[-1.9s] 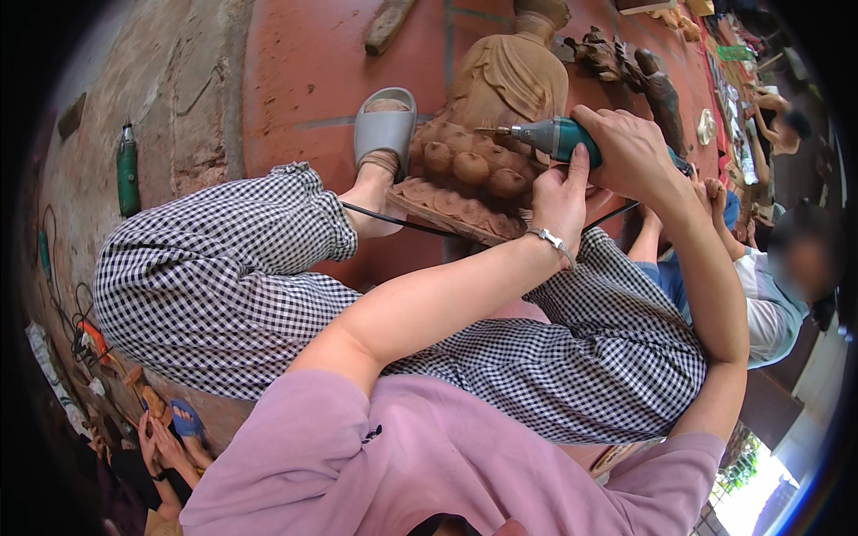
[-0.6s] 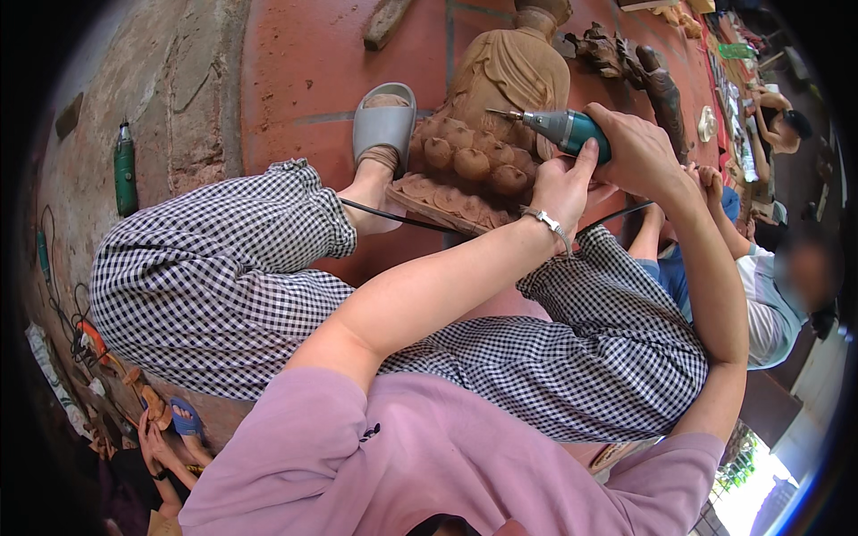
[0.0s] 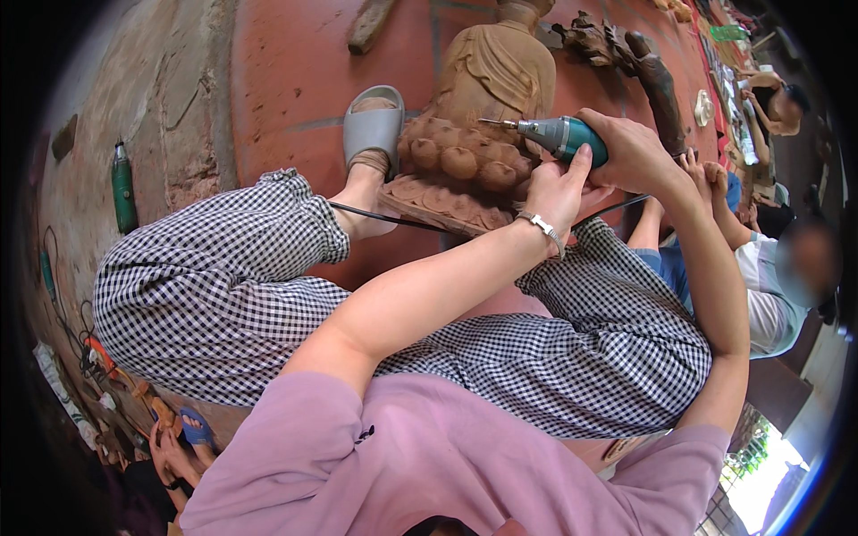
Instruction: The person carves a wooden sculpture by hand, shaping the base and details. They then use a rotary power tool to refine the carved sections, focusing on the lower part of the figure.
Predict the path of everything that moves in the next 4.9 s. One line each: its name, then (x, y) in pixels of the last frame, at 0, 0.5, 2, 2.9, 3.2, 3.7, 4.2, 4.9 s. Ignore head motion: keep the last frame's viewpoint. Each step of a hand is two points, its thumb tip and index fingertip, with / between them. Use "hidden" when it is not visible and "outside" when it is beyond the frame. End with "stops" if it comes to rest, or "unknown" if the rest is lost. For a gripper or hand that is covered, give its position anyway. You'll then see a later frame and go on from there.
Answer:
teal and grey rotary carving tool: (579, 141) (578, 143) (579, 156) (578, 145) (577, 143) (577, 129) (567, 125) (565, 112)
left hand: (582, 144)/(596, 160) (579, 144)/(592, 164) (584, 163)/(590, 183) (582, 165)/(592, 173) (582, 166)/(592, 172) (584, 161)/(596, 163) (585, 165)/(604, 153) (591, 152)/(608, 143)
right hand: (595, 171)/(584, 127) (592, 175)/(580, 132) (592, 191)/(573, 134) (586, 179)/(573, 129) (583, 175)/(574, 124) (583, 159)/(578, 118) (591, 151)/(576, 111) (591, 133)/(578, 94)

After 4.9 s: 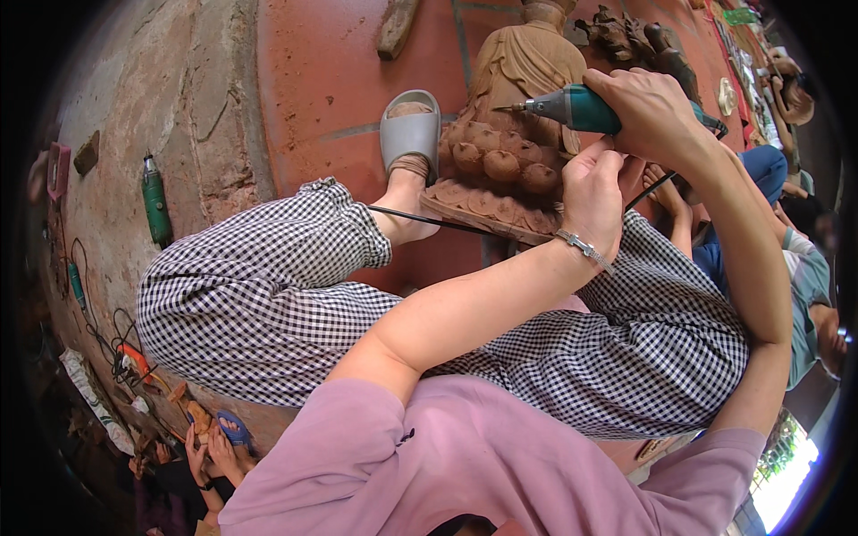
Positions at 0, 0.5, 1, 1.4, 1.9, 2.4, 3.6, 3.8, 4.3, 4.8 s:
teal and grey rotary carving tool: (593, 110) (587, 106) (588, 105) (597, 110) (603, 118) (606, 124) (595, 115) (598, 122) (621, 126) (613, 103)
left hand: (620, 149)/(636, 139) (615, 144)/(630, 137) (618, 142)/(632, 134) (624, 149)/(644, 143) (629, 159)/(649, 156) (635, 167)/(654, 159) (624, 156)/(644, 151) (628, 161)/(649, 156) (649, 179)/(665, 164) (639, 173)/(607, 127)
right hand: (618, 129)/(603, 91) (612, 126)/(597, 87) (614, 127)/(596, 85) (622, 127)/(601, 89) (628, 137)/(606, 93) (636, 148)/(610, 103) (620, 132)/(595, 91) (627, 143)/(595, 94) (642, 160)/(618, 107) (596, 135)/(590, 107)

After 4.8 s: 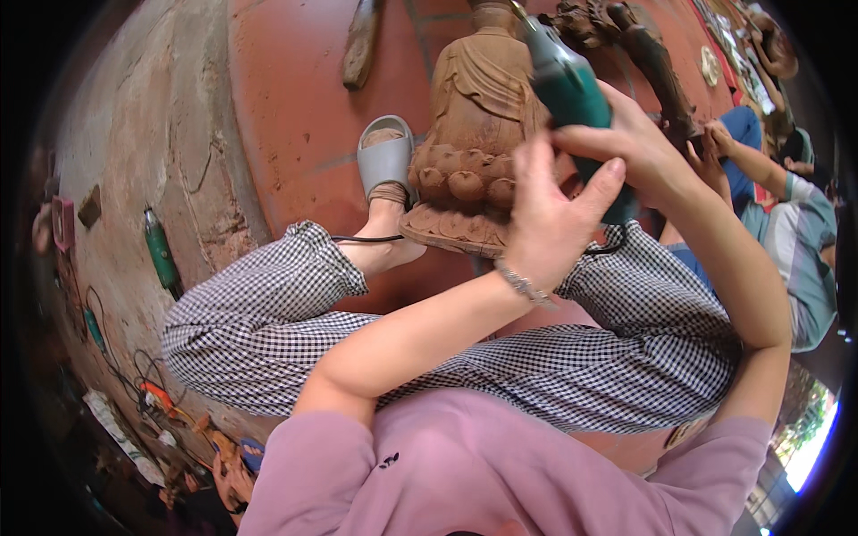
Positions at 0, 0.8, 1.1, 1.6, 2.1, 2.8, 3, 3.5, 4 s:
teal and grey rotary carving tool: (574, 96) (372, 122) (385, 123) (396, 124) (404, 120) (424, 99) (428, 104) (435, 98) (422, 99)
left hand: (611, 167)/(573, 123) (336, 159)/(369, 95) (345, 156)/(386, 96) (353, 152)/(399, 98) (354, 134)/(412, 94) (354, 100)/(424, 67) (361, 99)/(425, 70) (364, 90)/(429, 68) (360, 100)/(428, 76)
right hand: (558, 134)/(552, 105) (356, 101)/(360, 104) (375, 99)/(370, 102) (389, 101)/(386, 107) (403, 95)/(387, 93) (421, 76)/(381, 63) (427, 74)/(400, 63) (440, 70)/(399, 57) (421, 71)/(390, 64)

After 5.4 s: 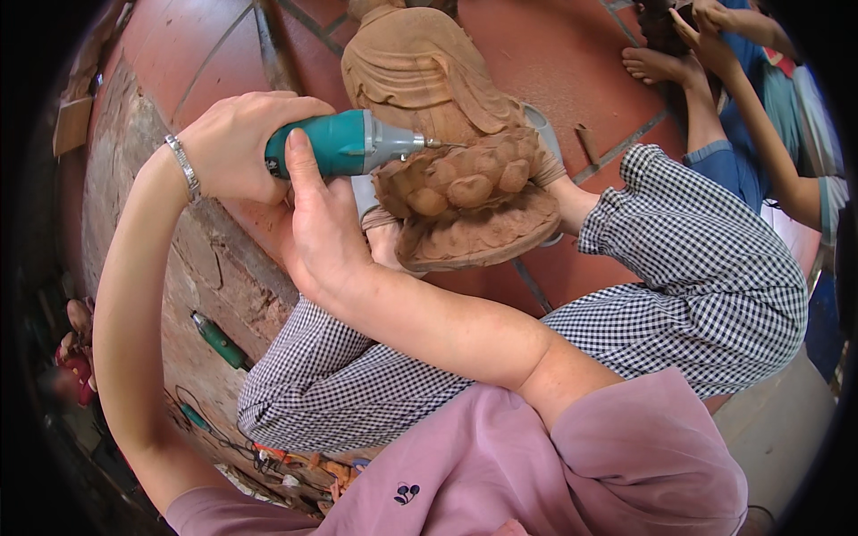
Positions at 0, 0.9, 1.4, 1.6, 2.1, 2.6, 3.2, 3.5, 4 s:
teal and grey rotary carving tool: (334, 143) (331, 149) (328, 157) (331, 172) (331, 165) (330, 157) (335, 160) (322, 163) (323, 54)
left hand: (280, 185)/(325, 113) (294, 188)/(329, 125) (303, 198)/(328, 134) (304, 208)/(328, 146) (304, 206)/(331, 141) (297, 202)/(328, 132) (298, 203)/(331, 136) (296, 211)/(319, 134) (362, 130)/(304, 53)
right hand: (305, 131)/(292, 135) (298, 147)/(301, 141) (297, 158)/(312, 150) (301, 172)/(315, 165) (304, 169)/(311, 160) (300, 157)/(306, 153) (305, 159)/(304, 158) (297, 167)/(299, 161) (268, 89)/(307, 61)

